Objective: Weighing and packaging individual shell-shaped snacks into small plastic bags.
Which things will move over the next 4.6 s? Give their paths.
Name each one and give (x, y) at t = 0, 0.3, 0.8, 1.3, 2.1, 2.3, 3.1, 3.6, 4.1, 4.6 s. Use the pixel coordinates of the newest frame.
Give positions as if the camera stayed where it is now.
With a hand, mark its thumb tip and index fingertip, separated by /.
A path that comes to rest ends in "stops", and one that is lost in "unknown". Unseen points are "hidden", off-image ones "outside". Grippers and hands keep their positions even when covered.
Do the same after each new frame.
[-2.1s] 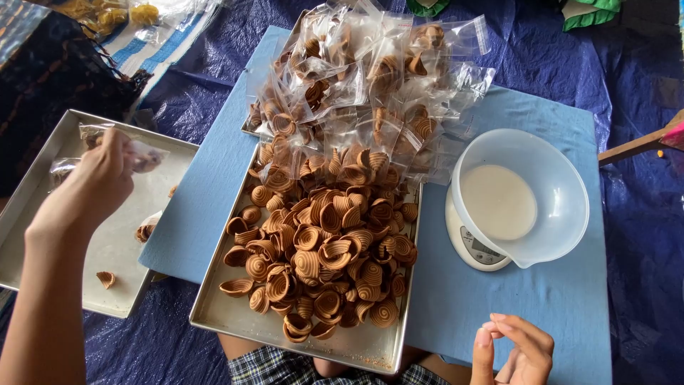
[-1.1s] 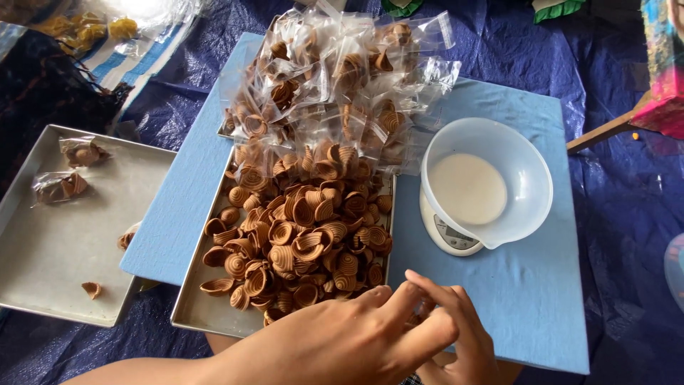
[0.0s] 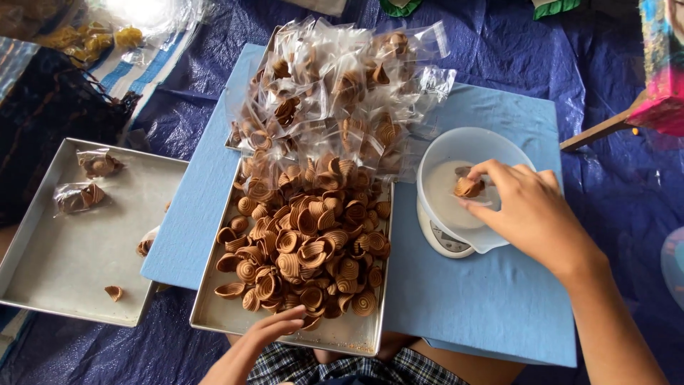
small clear bag of shell snacks: (470, 186) (470, 188) (463, 197) (463, 197) (463, 197) (463, 197) (469, 200) (425, 292) (369, 272) (356, 267)
left hand: (292, 357)/(305, 327) (330, 345)/(352, 327) (361, 331)/(367, 299) (360, 330)/(369, 307) (352, 351)/(374, 322) (350, 345)/(366, 307) (340, 322)/(358, 301) (427, 322)/(418, 267) (368, 301)/(371, 285) (343, 289)/(351, 296)
right hand: (467, 208)/(473, 185) (498, 212)/(475, 171) (508, 209)/(486, 175) (493, 210)/(491, 191) (490, 219)/(487, 192) (488, 225)/(485, 195) (489, 199)/(486, 187) (438, 268)/(433, 269) (377, 294)/(375, 248) (357, 289)/(353, 247)

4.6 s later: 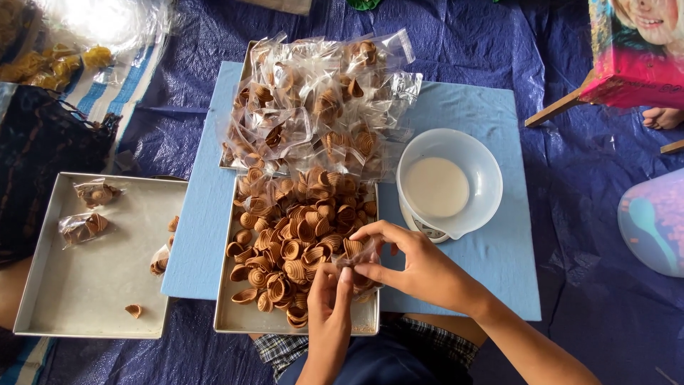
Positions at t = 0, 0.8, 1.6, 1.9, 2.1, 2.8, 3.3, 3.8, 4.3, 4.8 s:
small clear bag of shell snacks: (356, 255) (376, 257) (447, 172) (443, 169) (443, 169) (443, 169) (445, 166) (403, 238) (356, 258) (347, 256)
left hand: (348, 274)/(355, 278) (345, 277)/(351, 250) (363, 282)/(368, 269) (375, 295)/(380, 283) (381, 299)/(387, 286) (375, 300)/(382, 287) (378, 300)/(383, 292) (415, 273)/(381, 224) (376, 260)/(356, 226) (359, 275)/(352, 234)
right hand: (360, 273)/(353, 240) (393, 258)/(393, 247) (463, 195)/(458, 183) (470, 196)/(460, 179) (466, 194)/(457, 176) (459, 196)/(453, 175) (458, 178)/(454, 170) (426, 238)/(422, 227) (395, 262)/(390, 220) (373, 267)/(343, 222)

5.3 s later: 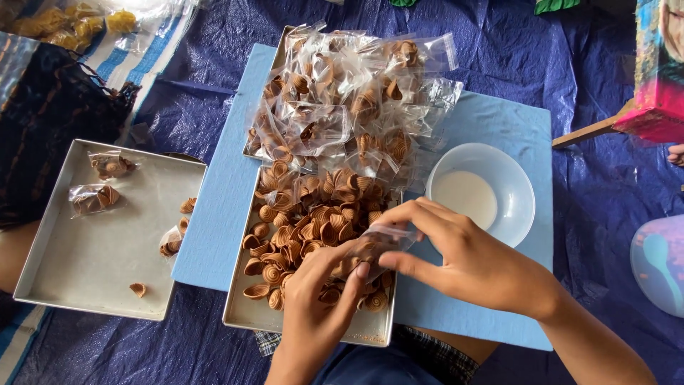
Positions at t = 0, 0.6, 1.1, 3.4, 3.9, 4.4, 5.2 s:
small clear bag of shell snacks: (374, 250) (350, 142) (343, 127) hidden hidden hidden hidden
small clear bag of shell snacks: (171, 243) (171, 243) (171, 243) (167, 233) (163, 250) (221, 258) (394, 282)
left hand: (366, 272)/(364, 244) (320, 264)/(297, 232) (287, 268)/(267, 244) (178, 254)/(156, 251) (147, 265)/(125, 257) (74, 278)/(82, 285) (362, 292)/(349, 248)
right hand: (388, 264)/(379, 226) (373, 135)/(370, 125) (365, 124)/(363, 93) unknown

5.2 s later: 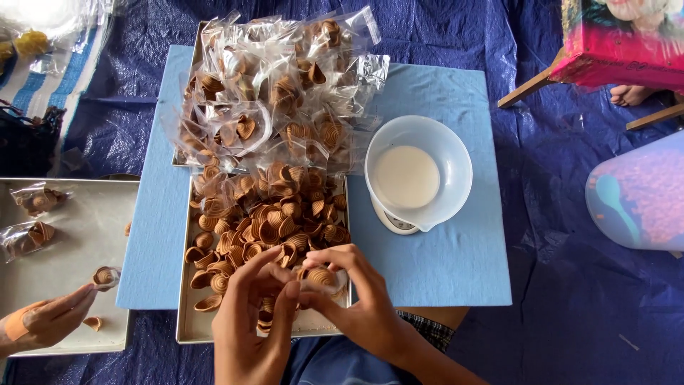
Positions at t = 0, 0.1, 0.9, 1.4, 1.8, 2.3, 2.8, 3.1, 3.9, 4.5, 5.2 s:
small clear bag of shell snacks: (320, 279) (324, 272) (360, 267) (395, 259) (431, 172) (419, 146) (415, 159) (415, 159) (414, 162) (416, 162) (405, 197)
left hand: (299, 293)/(279, 251) (290, 278)/(276, 248) (330, 261)/(351, 256) (358, 257)/(367, 244) (341, 261)/(352, 247) (334, 268)/(344, 254) (358, 282)/(367, 268) (354, 288)/(364, 274) (330, 284)/(344, 277) (322, 285)/(336, 275) (354, 283)/(338, 241)
right hand: (300, 300)/(310, 256) (309, 295)/(324, 247) (376, 285)/(378, 261) (407, 276)/(417, 269) (440, 180)/(438, 175) (424, 165)/(422, 156) (420, 193)/(416, 179) (426, 188)/(422, 171) (416, 190)/(416, 168) (420, 182)/(422, 166) (421, 192)/(425, 191)

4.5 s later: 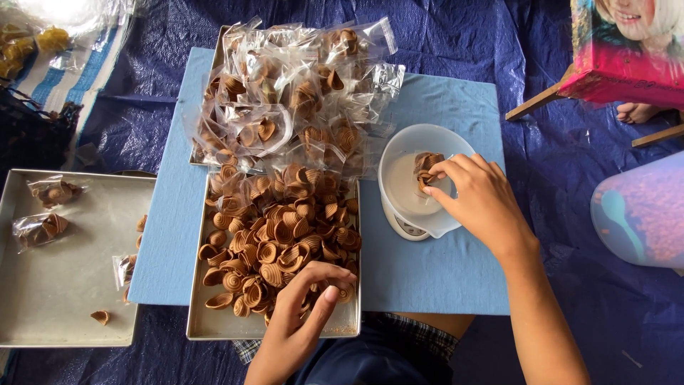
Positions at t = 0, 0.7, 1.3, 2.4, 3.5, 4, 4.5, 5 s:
small clear bag of shell snacks: (429, 171) (419, 206) (333, 277) (317, 271) (347, 282) (380, 292) (433, 163) (430, 170)
left hand: (335, 289)/(349, 280) (366, 288)/(353, 246) (338, 290)/(337, 283) (330, 282)/(333, 265) (358, 295)/(353, 280) (383, 317)/(383, 304) (414, 363)/(412, 348) (413, 345)/(413, 335)
right hand: (432, 191)/(435, 175) (435, 201)/(439, 201) (351, 270)/(339, 259) (342, 282)/(339, 272) (362, 277)/(352, 258) (413, 275)/(410, 259) (447, 176)/(453, 168) (438, 194)/(442, 181)

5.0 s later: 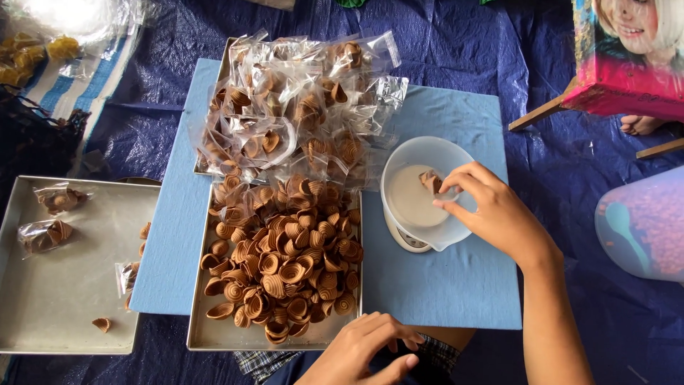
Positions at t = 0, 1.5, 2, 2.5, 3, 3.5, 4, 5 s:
small clear bag of shell snacks: (433, 183) (427, 183) (427, 183) (428, 177) (438, 203) (388, 317) (349, 293) (334, 296)
left hand: (414, 360)/(414, 350) (411, 359)/(411, 350) (409, 355)/(410, 356) (404, 358)/(406, 357) (397, 359)/(397, 338) (386, 331)/(378, 301) (340, 308)/(346, 287) (327, 302)/(330, 311)
right hand: (441, 207)/(444, 194) (435, 207)/(439, 190) (433, 208)/(441, 185) (439, 202)/(437, 177) (448, 201)/(444, 195) (390, 310)/(382, 304) (354, 323)/(350, 271) (331, 294)/(331, 280)

